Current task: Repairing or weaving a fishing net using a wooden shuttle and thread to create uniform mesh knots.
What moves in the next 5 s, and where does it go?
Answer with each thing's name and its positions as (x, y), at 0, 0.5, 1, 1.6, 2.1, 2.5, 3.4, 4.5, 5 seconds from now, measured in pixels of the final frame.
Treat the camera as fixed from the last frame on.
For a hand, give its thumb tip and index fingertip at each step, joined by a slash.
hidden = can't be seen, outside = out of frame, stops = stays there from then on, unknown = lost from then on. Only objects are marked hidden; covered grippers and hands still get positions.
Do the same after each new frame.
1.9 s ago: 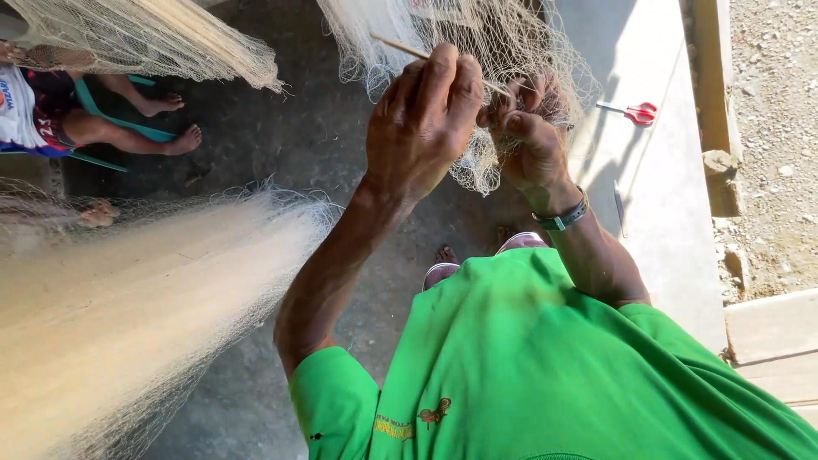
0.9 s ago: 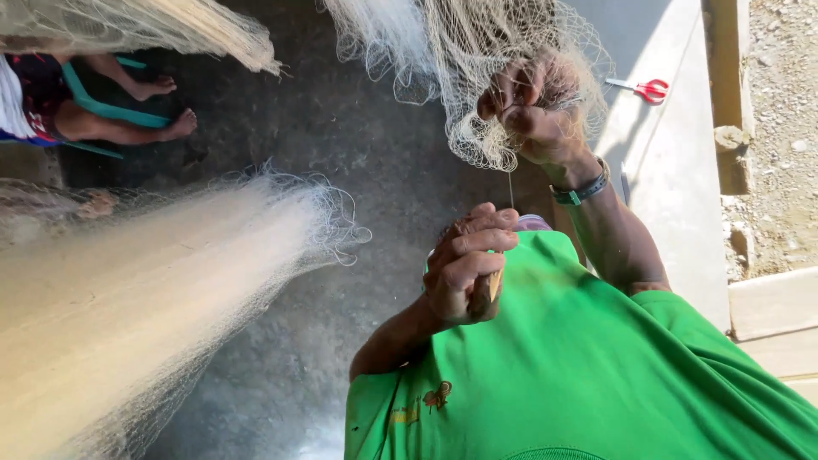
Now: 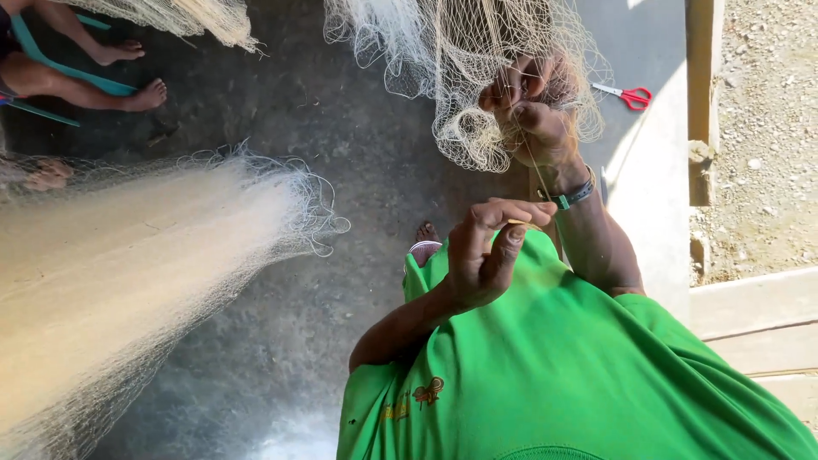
white fishing net: (486, 70) (481, 38) (476, 36) (486, 47) (491, 48) (486, 48) (483, 42) (484, 37) (478, 29)
wooden netting shuttle: (511, 224) (536, 194) (577, 144) (442, 78) (445, 74) (432, 68) (489, 95) (477, 92) (513, 105)
left hand: (517, 228)/(525, 220) (551, 154)/(561, 149) (539, 110)/(546, 113) (454, 75)/(464, 69) (458, 72)/(464, 68) (453, 61)/(456, 69) (505, 97)/(512, 99) (478, 99)/(483, 84) (508, 90)/(513, 90)
right hand: (519, 115)/(535, 70) (567, 108)/(562, 75) (570, 78)/(570, 58) (534, 78)/(521, 89) (533, 78)/(521, 88) (528, 81)/(514, 90) (508, 109)/(513, 85) (538, 79)/(532, 83) (521, 86)/(506, 80)

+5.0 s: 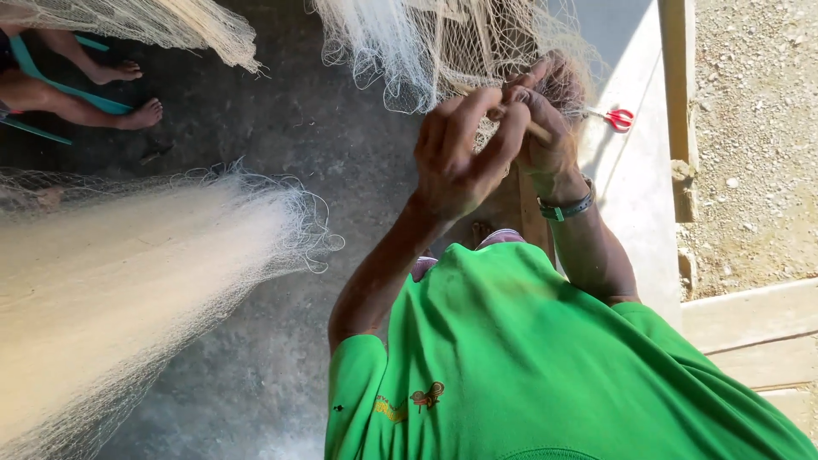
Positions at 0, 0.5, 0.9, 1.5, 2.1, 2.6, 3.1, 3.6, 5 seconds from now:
white fishing net: (479, 54) (470, 80) (464, 95) (438, 40) (422, 36) (404, 57) (388, 31) (453, 15) hidden
wooden netting shuttle: (518, 120) (452, 225) hidden hidden (529, 221) (516, 235) (481, 272) hidden hidden
left hand: (513, 107)/(519, 106) (462, 219)/(465, 216) (504, 248)/(512, 235) (517, 233)/(530, 223) (541, 226)/(549, 217) (520, 241)/(533, 231) (495, 272)/(491, 275) (488, 265)/(482, 267) (557, 265)/(551, 270)
right hand: (520, 106)/(506, 100) (526, 131)/(541, 77) (522, 133)/(532, 101) (508, 76)/(499, 94) (549, 62)/(542, 77) (612, 37)/(608, 51) outside/(730, 10) outside unknown

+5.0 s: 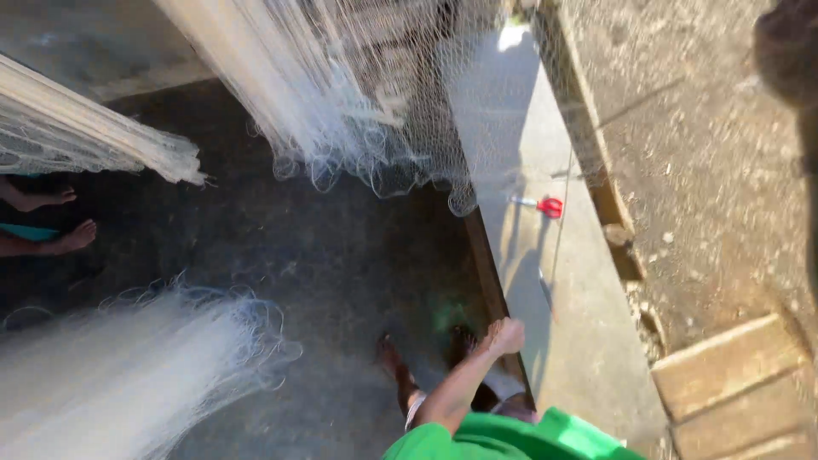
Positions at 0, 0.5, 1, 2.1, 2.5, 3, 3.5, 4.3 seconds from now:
white fishing net: hidden hidden (481, 127) (428, 111) (414, 116) (388, 153) (308, 222) (391, 185)
small dark metal blade: (546, 291) (546, 291) (546, 291) (505, 269) (490, 261) (409, 269) (359, 301) (412, 275)
left hand: (521, 329)/(516, 334) (515, 313)/(509, 316) (540, 264)/(528, 247) (503, 265)/(494, 258) (492, 268)/(490, 265) (414, 268)/(415, 268) (379, 268)/(394, 263) (413, 244)/(416, 241)

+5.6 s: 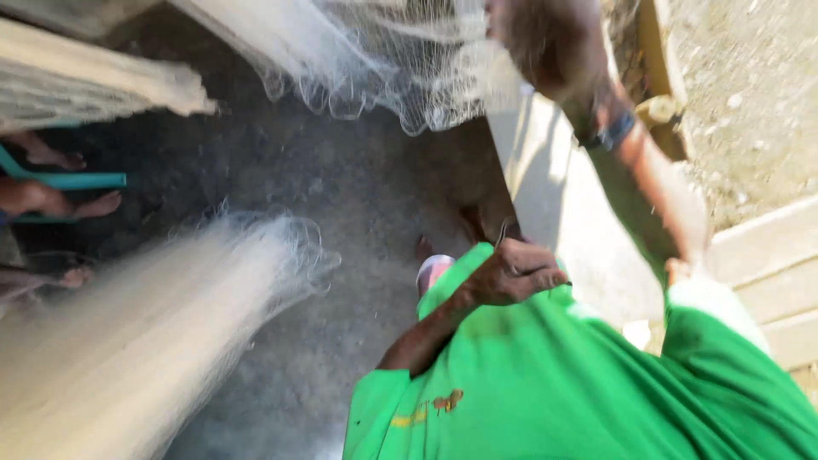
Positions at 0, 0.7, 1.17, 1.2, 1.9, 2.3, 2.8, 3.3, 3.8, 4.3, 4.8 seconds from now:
white fishing net: hidden (428, 11) (428, 19) (428, 19) (427, 33) (434, 59) (455, 85) (476, 102) (409, 136) (393, 139) (375, 133)
small dark metal blade: (502, 234) hidden hidden hidden (438, 156) hidden hidden hidden hidden hidden hidden
left hand: (562, 276)/(553, 281) (602, 220)/(589, 226) (574, 231)/(555, 227) (568, 231)/(552, 227) (434, 166)/(448, 151) (538, 152)/(473, 130) (505, 188)/(464, 162) (423, 182)/(420, 197) (419, 199)/(424, 209) (361, 196)/(383, 205) (344, 47)/(332, 23)

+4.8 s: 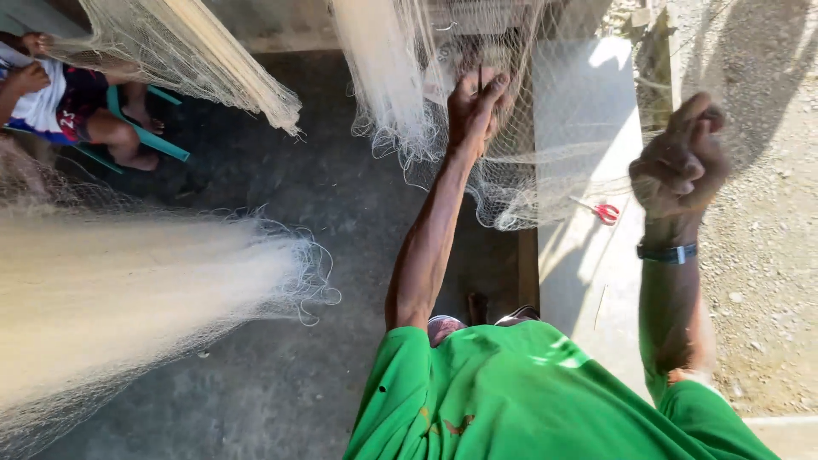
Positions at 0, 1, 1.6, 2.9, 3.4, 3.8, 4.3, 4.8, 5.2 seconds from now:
white fishing net: (511, 128) (431, 107) (418, 107) (413, 95) (429, 138) (457, 157) (489, 178) (478, 221) (480, 231)
small dark metal blade: hidden (586, 174) (525, 178) (314, 144) (274, 165) (480, 298) (531, 327) (577, 353) (574, 355)
left hand: (500, 78)/(484, 71) (591, 172)/(590, 131) (536, 179)/(530, 141) (336, 145)/(328, 136) (315, 164)/(290, 138) (478, 298)/(477, 303) (551, 338)/(543, 341) (502, 315)/(498, 319) (498, 314)/(497, 317)
right hand: (704, 129)/(727, 128) outside outside/(809, 73) (654, 114)/(671, 117) (579, 144)/(584, 142) unknown

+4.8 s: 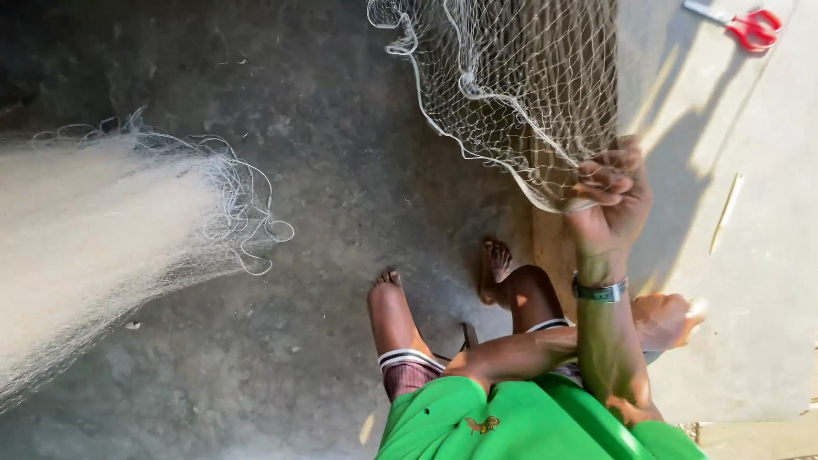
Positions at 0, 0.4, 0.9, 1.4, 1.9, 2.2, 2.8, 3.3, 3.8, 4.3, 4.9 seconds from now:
white fishing net: (524, 89) (535, 112) (567, 245) (525, 300) (421, 322) (396, 279) (323, 318) (256, 310) (291, 336) (323, 323) (377, 360)
small dark metal blade: (690, 310) (689, 315) (659, 362) (659, 362) (659, 362) (659, 362) hidden hidden hidden hidden hidden
left hand: (553, 259)/(545, 262) (549, 259)/(543, 261) (525, 307)/(522, 307) (408, 269)/(416, 247) (292, 398)/(297, 372) (289, 393)/(297, 375) outside/(210, 457) outside outside outside/(175, 453) outside/(172, 443)
right hand: (632, 161)/(632, 141) (647, 185)/(654, 178) (657, 270)/(666, 253) (652, 334)/(652, 330) (528, 328)/(530, 325) (505, 291)/(504, 280) (489, 293)/(478, 287) (460, 290)/(461, 298) (510, 315)/(492, 345) (524, 328)/(507, 323) (558, 314)/(545, 299)

